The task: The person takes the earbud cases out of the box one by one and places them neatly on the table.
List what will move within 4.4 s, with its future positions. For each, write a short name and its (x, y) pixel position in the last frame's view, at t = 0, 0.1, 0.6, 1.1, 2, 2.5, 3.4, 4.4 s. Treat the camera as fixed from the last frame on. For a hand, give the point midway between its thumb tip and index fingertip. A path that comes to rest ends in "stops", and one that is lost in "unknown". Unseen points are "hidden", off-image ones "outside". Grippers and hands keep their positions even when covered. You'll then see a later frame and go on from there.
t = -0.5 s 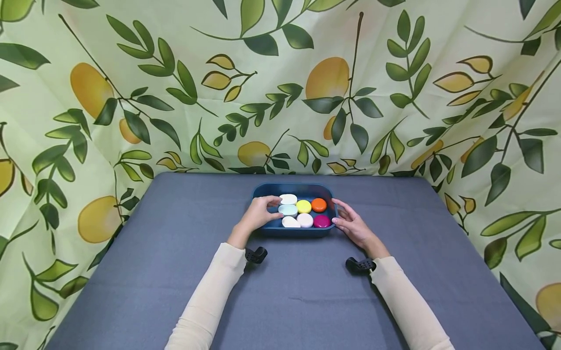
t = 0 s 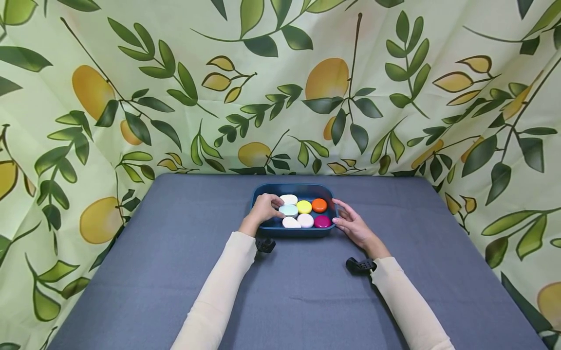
light blue oval earbud case: (288, 210) (289, 210) (288, 209) (282, 207) (270, 256) (269, 257) (273, 261) (273, 261)
left hand: (287, 212) (287, 212) (289, 211) (281, 209) (268, 258) (267, 261) (272, 226) (292, 223)

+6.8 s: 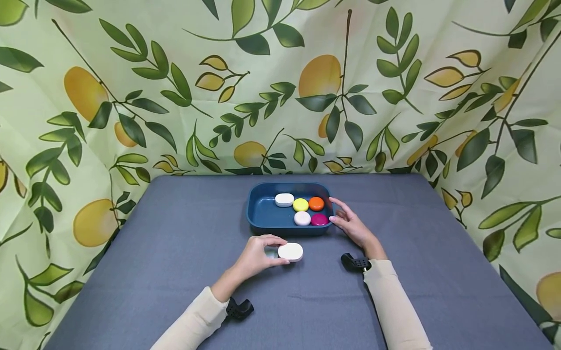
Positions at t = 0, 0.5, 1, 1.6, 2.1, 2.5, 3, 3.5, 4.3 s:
left hand: (291, 256) (290, 258) (290, 260) (295, 244) (292, 210) (286, 197) stops

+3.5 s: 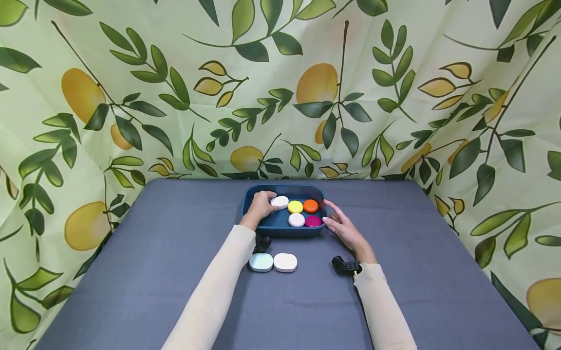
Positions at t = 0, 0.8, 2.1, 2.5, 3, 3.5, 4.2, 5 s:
white oval earbud case: (280, 201) (283, 201) (315, 264) (312, 264) stops
left hand: (280, 201) (283, 203) (316, 267) (313, 267) (311, 267) (309, 253) (301, 217) (301, 224)

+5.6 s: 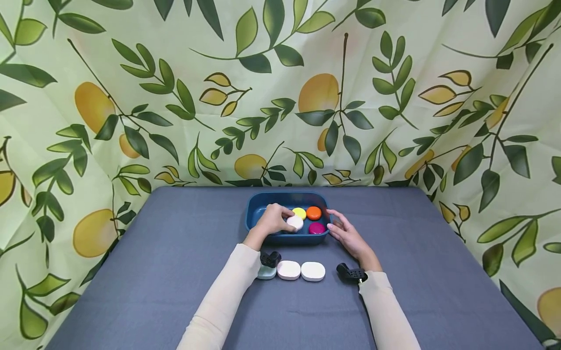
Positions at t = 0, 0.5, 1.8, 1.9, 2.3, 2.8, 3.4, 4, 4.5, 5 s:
pale pink round earbud case: (295, 224) (288, 228) (256, 295) (256, 295) (255, 293) (259, 289) stops
left hand: (299, 224) (290, 230) (258, 302) (258, 301) (255, 298) (257, 295) (261, 259) (286, 221) (302, 211) (304, 210)

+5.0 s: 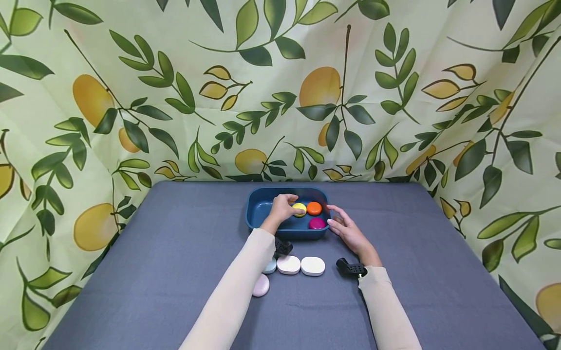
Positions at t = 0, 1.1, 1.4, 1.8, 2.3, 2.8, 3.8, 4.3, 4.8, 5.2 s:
yellow round earbud case: (299, 209) (302, 206) (304, 205) (304, 218) (297, 240) (283, 260) (275, 281) (277, 282) stops
left hand: (304, 205) (307, 206) (309, 207) (309, 220) (301, 244) (287, 265) (279, 287) (281, 286) (283, 286) (284, 277)

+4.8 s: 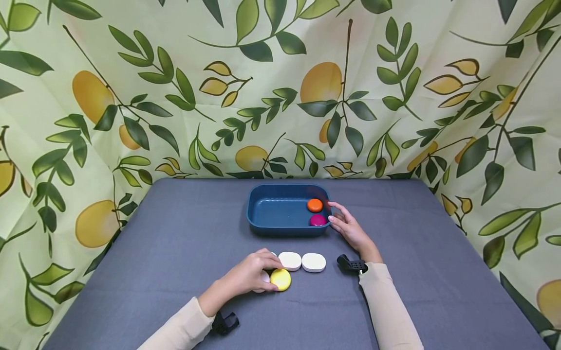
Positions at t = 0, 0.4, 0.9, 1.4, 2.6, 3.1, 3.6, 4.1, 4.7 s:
left hand: (284, 282) (285, 274) (298, 241) (313, 221) (322, 221) (314, 220) (314, 217) (313, 215) (316, 227)

